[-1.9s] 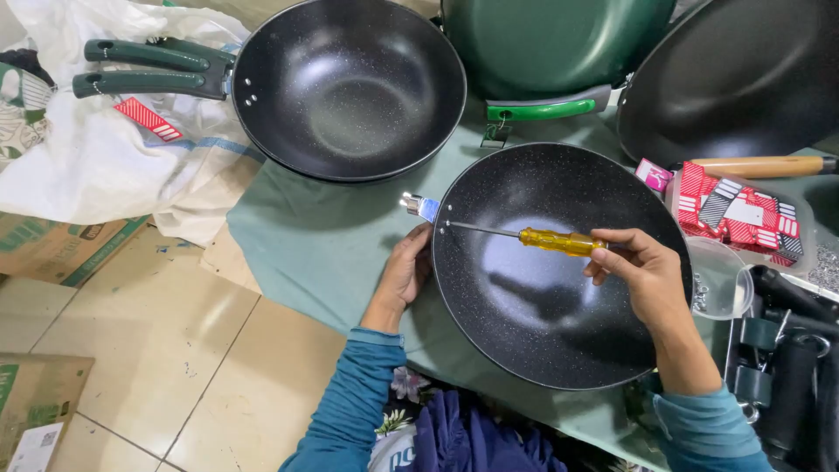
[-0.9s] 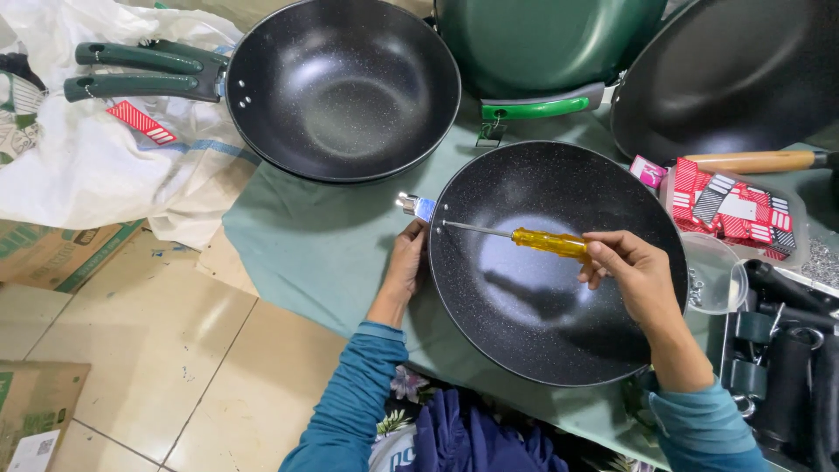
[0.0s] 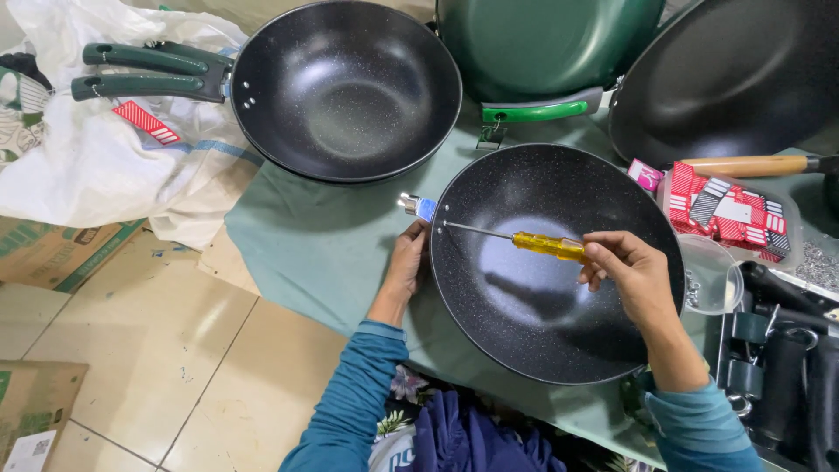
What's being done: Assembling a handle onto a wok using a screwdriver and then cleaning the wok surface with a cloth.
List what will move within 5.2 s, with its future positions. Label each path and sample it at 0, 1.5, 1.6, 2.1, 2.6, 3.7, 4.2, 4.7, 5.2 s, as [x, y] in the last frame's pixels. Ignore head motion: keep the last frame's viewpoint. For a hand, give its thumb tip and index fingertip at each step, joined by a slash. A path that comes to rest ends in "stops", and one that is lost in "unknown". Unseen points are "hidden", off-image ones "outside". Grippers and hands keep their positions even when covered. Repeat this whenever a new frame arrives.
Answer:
yellow-handled screwdriver: [530, 241] [530, 240] [530, 240] [530, 241] [529, 241] [533, 239] [537, 212] stops
left hand: [437, 223]/[440, 226] [438, 227]/[441, 228] [438, 227]/[441, 227] [435, 226]/[439, 227] [437, 225]/[440, 226] [428, 220]/[431, 211] [444, 207]/[439, 193] [435, 218]/[432, 198] [434, 221]/[433, 202]
right hand: [586, 248]/[584, 238] [586, 250]/[583, 238] [583, 252]/[582, 238] [587, 251]/[582, 239] [585, 254]/[583, 239] [583, 251]/[580, 234] [591, 217]/[588, 202] stops

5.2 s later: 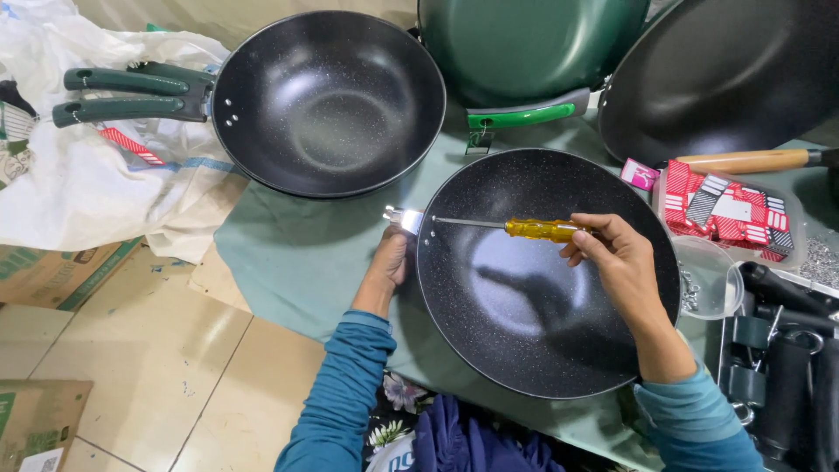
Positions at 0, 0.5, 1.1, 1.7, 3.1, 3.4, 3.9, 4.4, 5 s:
yellow-handled screwdriver: [523, 228] [522, 230] [520, 237] [521, 234] [520, 239] [520, 239] [522, 240] stops
left hand: [424, 234]/[423, 214] [423, 235]/[424, 216] [424, 234]/[424, 213] [423, 237]/[424, 216] [427, 237]/[429, 224] [427, 237]/[428, 223] [426, 238]/[426, 227] [422, 244]/[425, 236] [426, 244]/[424, 239]
right hand: [577, 233]/[572, 218] [576, 238]/[573, 221] [574, 251]/[571, 230] [573, 253]/[574, 229] [577, 251]/[577, 239] [574, 256]/[577, 236] [569, 256]/[570, 235] [574, 252]/[571, 236] [565, 260]/[565, 234]

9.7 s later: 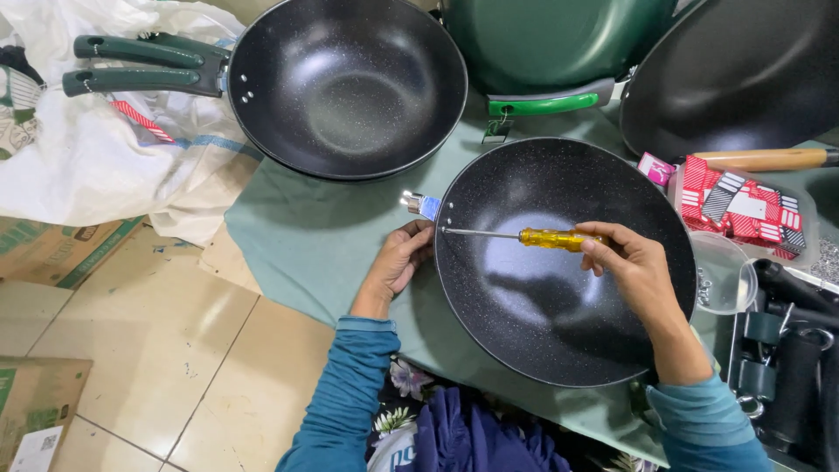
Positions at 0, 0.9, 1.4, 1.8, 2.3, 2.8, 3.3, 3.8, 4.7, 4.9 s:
yellow-handled screwdriver: [536, 237] [535, 239] [537, 240] [537, 236] [536, 237] [536, 238] [537, 239] [539, 239] [700, 323] [791, 405]
left hand: [434, 228]/[437, 227] [434, 228]/[437, 226] [434, 227]/[436, 228] [433, 226]/[435, 229] [432, 225]/[433, 229] [432, 225]/[433, 228] [431, 226]/[431, 229] [433, 225]/[432, 229] [582, 331]/[598, 310] [710, 430]/[742, 395]
right hand: [583, 241]/[580, 228] [586, 249]/[581, 228] [589, 246]/[582, 235] [590, 252]/[589, 223] [592, 252]/[594, 230] [592, 253]/[594, 231] [589, 254]/[593, 232] [584, 255]/[584, 233] [726, 371]/[756, 353] [800, 471]/outside

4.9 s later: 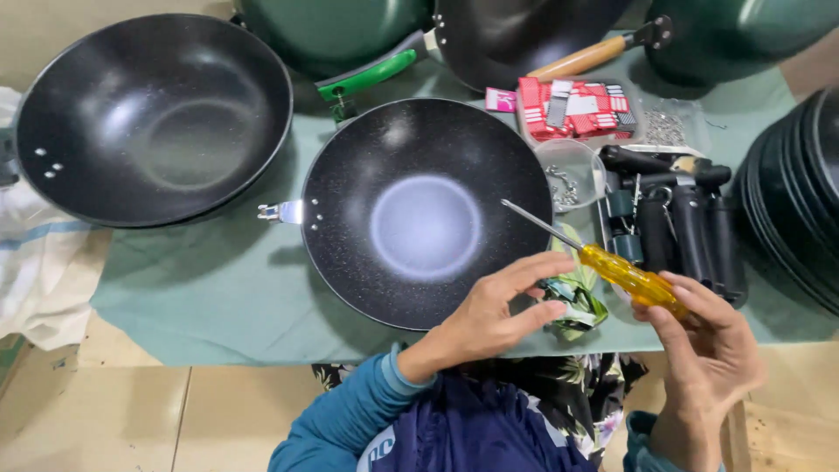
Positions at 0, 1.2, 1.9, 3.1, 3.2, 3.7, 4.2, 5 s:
yellow-handled screwdriver: [600, 261] [596, 275] hidden [600, 281] stops
black speckled wok with metal bracket: [426, 214] [426, 214] [432, 240] [399, 264] [401, 263] [392, 248] [392, 242] [396, 233]
left hand: [560, 309]/[574, 268] [549, 317]/[551, 278] [460, 356]/[481, 344] [296, 314]/[275, 272] [293, 319]/[275, 273] [269, 246]/[250, 209] [278, 268]/[259, 238] [367, 223]/[376, 200]
right hand: [649, 311]/[679, 297] [607, 321]/[614, 305] [563, 217]/[565, 199] [469, 372]/[445, 350] [482, 344]/[463, 318] [523, 247]/[526, 213] [501, 295]/[524, 247] [544, 299]/[550, 259]

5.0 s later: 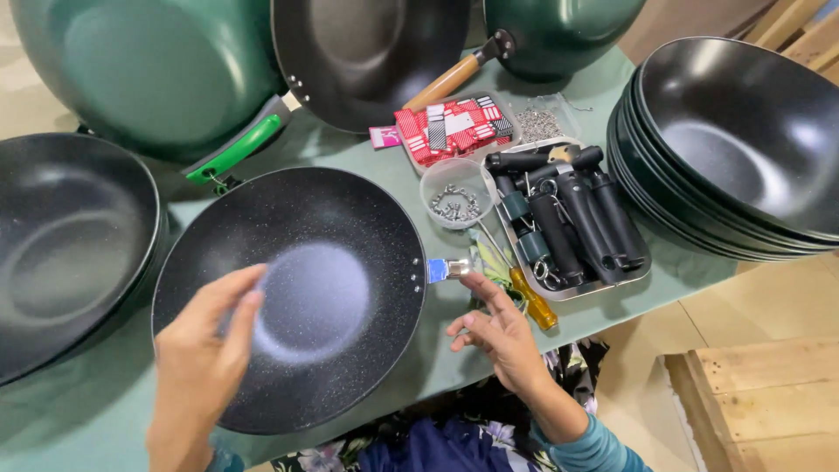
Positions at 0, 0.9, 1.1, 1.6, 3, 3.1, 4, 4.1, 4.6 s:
black speckled wok with metal bracket: [291, 299] [282, 289] [282, 282] [282, 284] [290, 280] stops
black cylindrical wok handle: [556, 237] [556, 237] [556, 237] [555, 214] [538, 311] [535, 309] [528, 306] stops
left hand: [255, 299]/[260, 272] [453, 293]/[464, 274] [447, 310]/[459, 292] [475, 353]/[479, 317] [450, 302]/[465, 298] [450, 302]/[463, 300] [449, 302]/[461, 289] [449, 303]/[459, 288] [451, 301]/[459, 282]
right hand: [465, 318]/[465, 275] [543, 230]/[551, 199] [538, 223]/[550, 190] [552, 204]/[567, 163] [583, 315]/[582, 287] [584, 311]/[582, 287] [585, 308]/[595, 288] stops

